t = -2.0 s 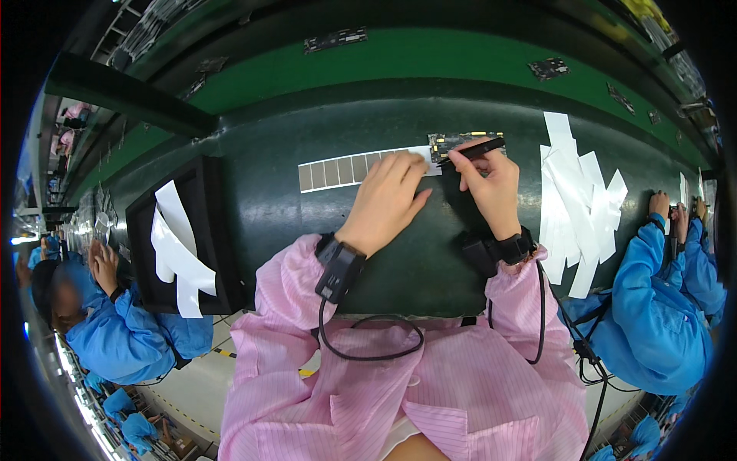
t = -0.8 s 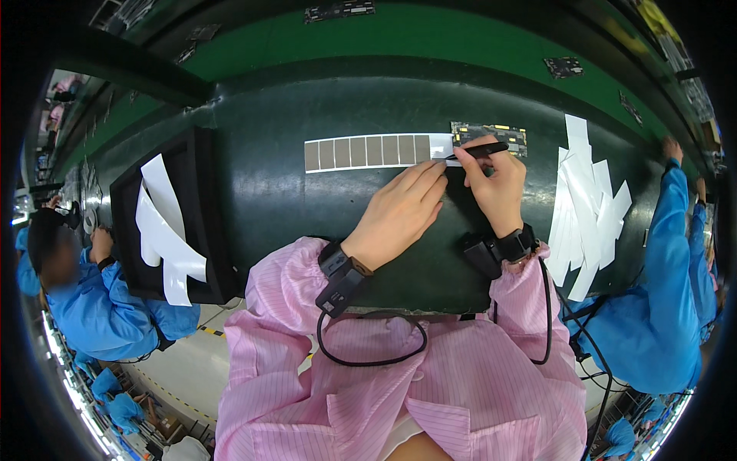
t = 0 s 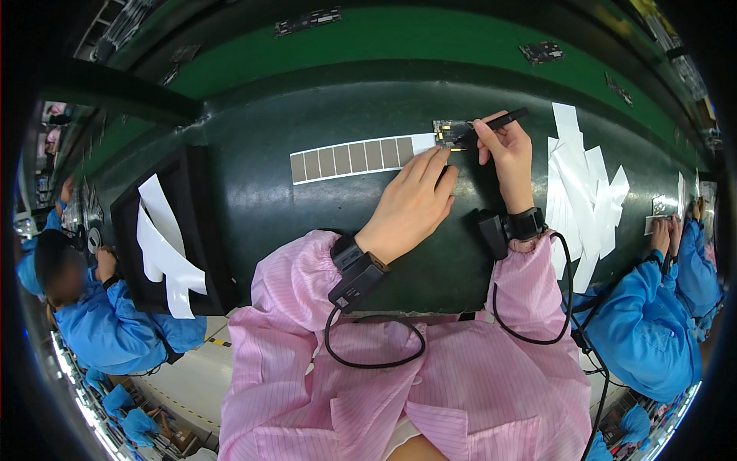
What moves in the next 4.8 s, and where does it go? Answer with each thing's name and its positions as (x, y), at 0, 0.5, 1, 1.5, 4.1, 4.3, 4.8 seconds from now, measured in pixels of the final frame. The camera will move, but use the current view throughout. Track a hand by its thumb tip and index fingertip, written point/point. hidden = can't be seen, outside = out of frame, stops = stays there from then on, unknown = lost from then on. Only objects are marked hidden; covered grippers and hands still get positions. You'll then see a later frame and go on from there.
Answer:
black tweezers: (495, 123) (494, 123) (493, 124) (492, 125) (490, 111) stops
left hand: (448, 199)/(452, 169) (447, 198)/(452, 168) (448, 194)/(451, 164) (448, 192)/(450, 160) (458, 191)/(454, 147) stops

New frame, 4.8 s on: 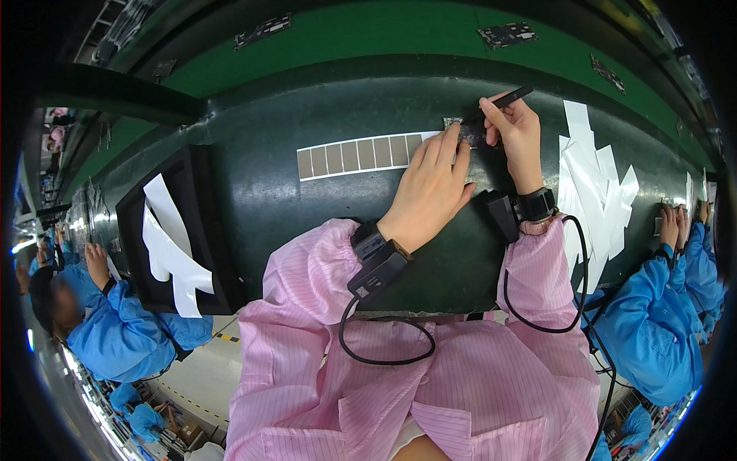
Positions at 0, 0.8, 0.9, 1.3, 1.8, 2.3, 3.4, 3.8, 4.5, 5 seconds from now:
black tweezers: (499, 103) (563, 116) (560, 116) (555, 116) (561, 115) (475, 143) (492, 132) (478, 139) (474, 104) (465, 100)
black circuit board: (477, 133) (439, 29) (317, 18) stops
black circuit board: (507, 35) (507, 35) (507, 35) (493, 30) (468, 94) (448, 126) stops
left hand: (468, 185)/(465, 143) (431, 57)/(419, 16) (409, 28)/outside (484, 46)/(473, 17) (453, 107)/(439, 73) (430, 194)/(434, 171) (431, 200)/(434, 178) unknown
right hand: (481, 100)/(482, 105) (559, 107)/(554, 105) (555, 106)/(550, 106) (552, 105)/(547, 106) (558, 107)/(551, 105) (456, 147)/(464, 143) (468, 136)/(472, 135) (459, 143)/(463, 143) (459, 103)/(462, 109) (447, 104)/(450, 108)

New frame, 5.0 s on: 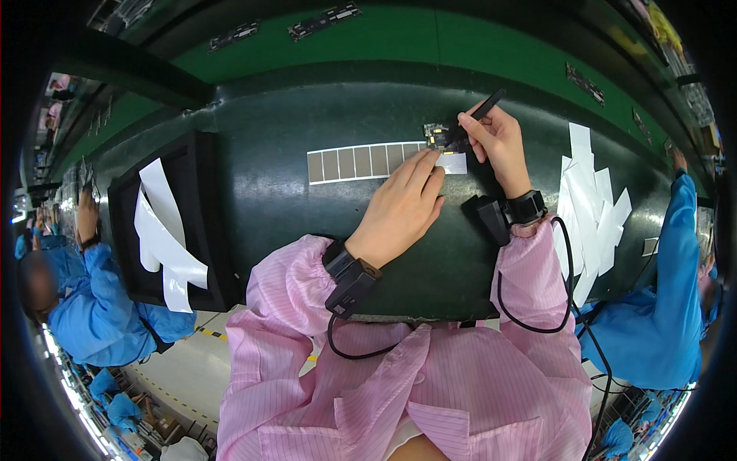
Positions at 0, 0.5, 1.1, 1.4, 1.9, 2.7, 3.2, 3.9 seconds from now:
black tweezers: (478, 114) (476, 114) (485, 158) (479, 156) (490, 153) (471, 97) stops
right hand: (460, 116)/(462, 120) (460, 116)/(462, 120) (468, 158)/(471, 153) (460, 159)/(463, 156) (471, 153)/(473, 152) (453, 100)/(457, 105) stops

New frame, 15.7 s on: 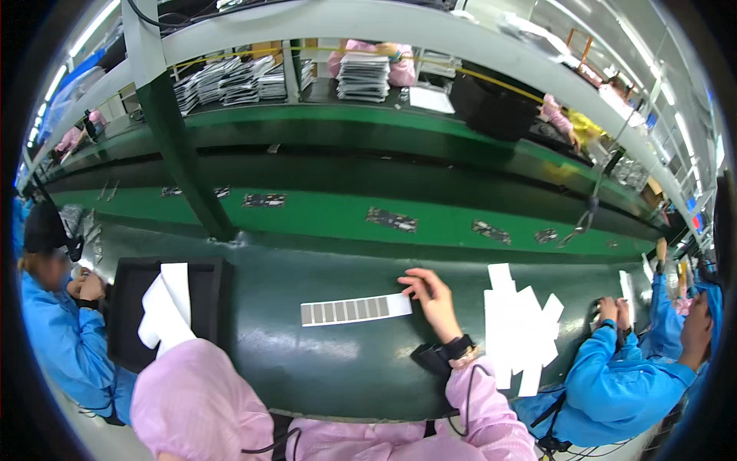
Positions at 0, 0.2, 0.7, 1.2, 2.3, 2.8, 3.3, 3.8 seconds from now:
black tweezers: (427, 289) (444, 276) (438, 282) (417, 313) (432, 297) (427, 301) stops
black circuit board: (391, 219) (391, 219) (391, 219) (395, 239) (416, 286) stops
white strip of gray stickers: (356, 309) (356, 309) (356, 309) (366, 309) (366, 320) stops
right hand: (416, 280)/(410, 272) (435, 270)/(427, 260) (431, 279)/(422, 271) (410, 321)/(402, 303) (416, 300)/(417, 297) stops

